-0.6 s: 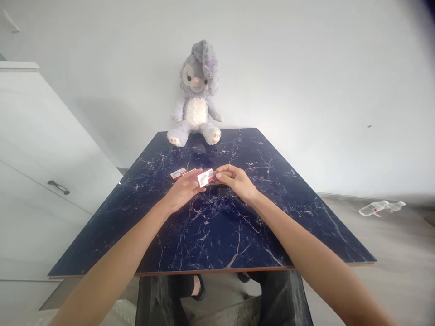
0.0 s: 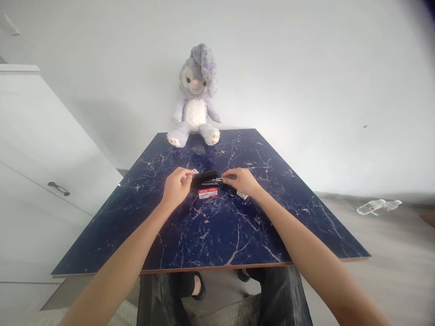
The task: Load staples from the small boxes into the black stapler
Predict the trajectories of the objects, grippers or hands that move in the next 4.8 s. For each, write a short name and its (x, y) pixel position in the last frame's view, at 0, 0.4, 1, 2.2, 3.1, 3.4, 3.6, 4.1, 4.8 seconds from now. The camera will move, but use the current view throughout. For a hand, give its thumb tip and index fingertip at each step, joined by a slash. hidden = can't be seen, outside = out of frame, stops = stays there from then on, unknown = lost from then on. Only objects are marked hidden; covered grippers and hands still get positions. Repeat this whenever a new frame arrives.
red and white staple box: (208, 193) (208, 193) (208, 193) (208, 193) (208, 193) (208, 193) (208, 193) (199, 206) (197, 189)
red and white staple box: (178, 173) (178, 173) (178, 173) (178, 173) (178, 173) (178, 173) (178, 173) (187, 177) (186, 180)
left hand: (193, 176)/(197, 176) (192, 177)/(197, 175) (196, 182)/(195, 168) (197, 183)/(199, 172) (197, 187)/(198, 172) (201, 189)/(199, 172) (202, 182)/(202, 172) (189, 176)/(188, 171) (207, 201)/(209, 179)
right hand: (224, 180)/(221, 178) (224, 180)/(220, 178) (236, 176)/(231, 167) (225, 180)/(222, 180) (219, 189)/(217, 168) (220, 182)/(218, 165) (216, 182)/(215, 179) (205, 199)/(213, 199) (220, 190)/(217, 164)

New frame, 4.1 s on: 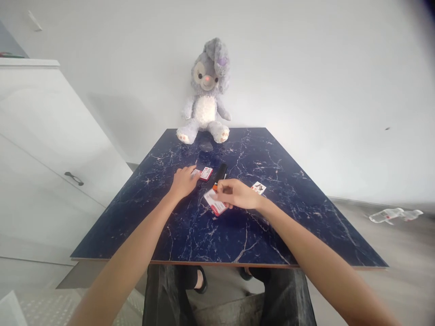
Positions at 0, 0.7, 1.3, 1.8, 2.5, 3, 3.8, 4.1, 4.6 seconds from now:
black stapler with orange tip: (220, 175) (223, 180) (228, 180) stops
red and white staple box: (215, 202) (208, 186) (203, 183) (216, 197) (213, 182) (216, 183) (215, 188) stops
red and white staple box: (196, 173) (195, 176) (195, 179) (206, 188) (203, 183) (202, 184) (202, 186) (208, 190) (217, 196)
red and white staple box: (206, 173) (206, 173) (206, 173) (206, 173) (206, 173) (226, 189) (214, 196) hidden hidden
small white box with dark picture: (258, 188) (258, 188) (259, 189) (248, 167) (244, 173) (248, 168) (219, 172) stops
left hand: (198, 173)/(197, 167) (215, 198)/(218, 176) (203, 184)/(204, 174) (209, 195)/(213, 180) (215, 192)/(213, 170) (219, 192)/(221, 166) (205, 200)/(210, 172) (216, 196)/(218, 168) (218, 183)/(213, 185)
right hand: (215, 195)/(223, 196) (229, 187)/(227, 162) (247, 194)/(249, 176) (243, 173)/(245, 160) (238, 177)/(239, 166) (241, 171)/(244, 161) (216, 165)/(217, 165) (243, 165)/(240, 168) (227, 175)/(228, 183)

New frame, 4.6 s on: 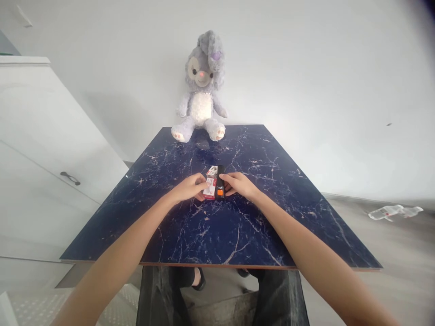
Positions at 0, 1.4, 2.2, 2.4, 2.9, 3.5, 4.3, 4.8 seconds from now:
black stapler with orange tip: (220, 182) (223, 181) (286, 157) (283, 154) stops
red and white staple box: (210, 187) (212, 185) (277, 157) stops
red and white staple box: (209, 196) (212, 195) (265, 171) (276, 166) stops
small white box with dark picture: (213, 171) (214, 173) (269, 151) stops
left hand: (210, 183)/(206, 185) (214, 201)/(217, 174) (279, 165)/(268, 148) (266, 158)/(264, 158) (242, 164)/(235, 175) (240, 166)/(234, 176) (222, 164)/(213, 175) (193, 157)/(187, 168)
right hand: (220, 174)/(222, 183) (224, 172)/(226, 176) (303, 148)/(292, 151) (310, 149)/(297, 154) (306, 149)/(300, 158) (300, 149)/(295, 157) (258, 162)/(269, 173) (255, 162)/(267, 172)

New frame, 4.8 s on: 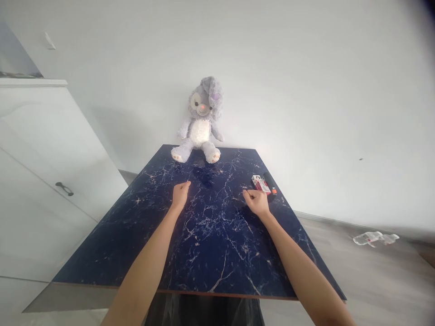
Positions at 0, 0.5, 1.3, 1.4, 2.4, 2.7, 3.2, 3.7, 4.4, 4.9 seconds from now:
black stapler with orange tip: (270, 184) (270, 184) (270, 184) (270, 184) (270, 184) (270, 184) (270, 184) (270, 182) (269, 182) (211, 185)
red and white staple box: (263, 187) (263, 187) (263, 187) (263, 187) (263, 187) (263, 187) (263, 187) (264, 189) (261, 188) (204, 192)
red and white staple box: (263, 193) (263, 193) (263, 193) (263, 193) (263, 193) (263, 193) (263, 193) (263, 195) (260, 193) (204, 199)
small white box with dark picture: (257, 179) (257, 179) (257, 179) (257, 179) (257, 179) (257, 179) (257, 179) (257, 179) (257, 179) (201, 183)
left hand: (189, 182)/(183, 192) (192, 183)/(185, 192) (195, 183)/(186, 192) (195, 183)/(186, 192) (195, 184)/(187, 193) (196, 185)/(187, 195) (197, 186)/(187, 194) (196, 185)/(187, 193) (198, 185)/(190, 194) (183, 184)/(181, 194)
right hand: (244, 191)/(254, 201) (241, 192)/(251, 202) (238, 192)/(248, 203) (238, 193)/(248, 203) (245, 189)/(249, 198) (267, 185)/(267, 183) (272, 186)/(278, 182) (270, 185)/(276, 183) (266, 183)/(271, 183) (208, 189)/(212, 185)

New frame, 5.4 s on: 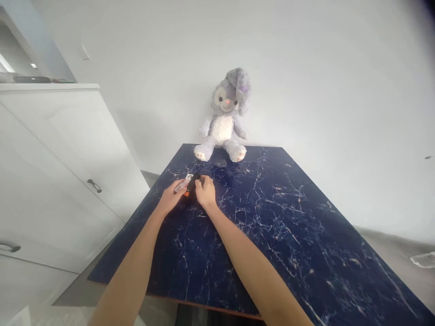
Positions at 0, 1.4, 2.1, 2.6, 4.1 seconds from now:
black stapler with orange tip: (192, 187) (199, 186) (201, 188) (203, 191) (203, 191)
red and white staple box: (181, 187) (172, 180) (170, 180) (185, 190) (193, 198)
left hand: (187, 187)/(186, 180) (173, 183)/(172, 177) (166, 185)/(166, 179) (184, 192)/(184, 186) (189, 200)/(192, 192)
right hand: (198, 180)/(199, 177) (219, 187)/(213, 184) (219, 186)/(215, 184) (208, 183)/(209, 183) (205, 191)/(203, 192)

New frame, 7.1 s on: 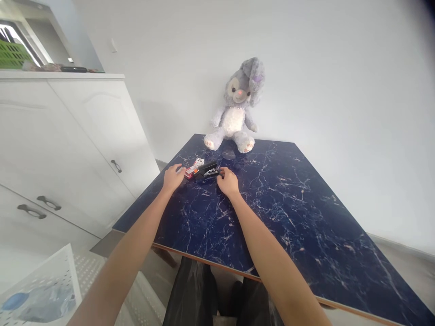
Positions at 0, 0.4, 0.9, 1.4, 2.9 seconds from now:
left hand: (184, 168)/(184, 165) (194, 165)/(193, 169) (189, 154)/(190, 156) (198, 164)/(200, 164) (184, 171)/(185, 172)
right hand: (221, 176)/(219, 169) (221, 175)/(219, 170) (221, 173)/(218, 170) (226, 171)/(226, 165) (230, 171)/(228, 166)

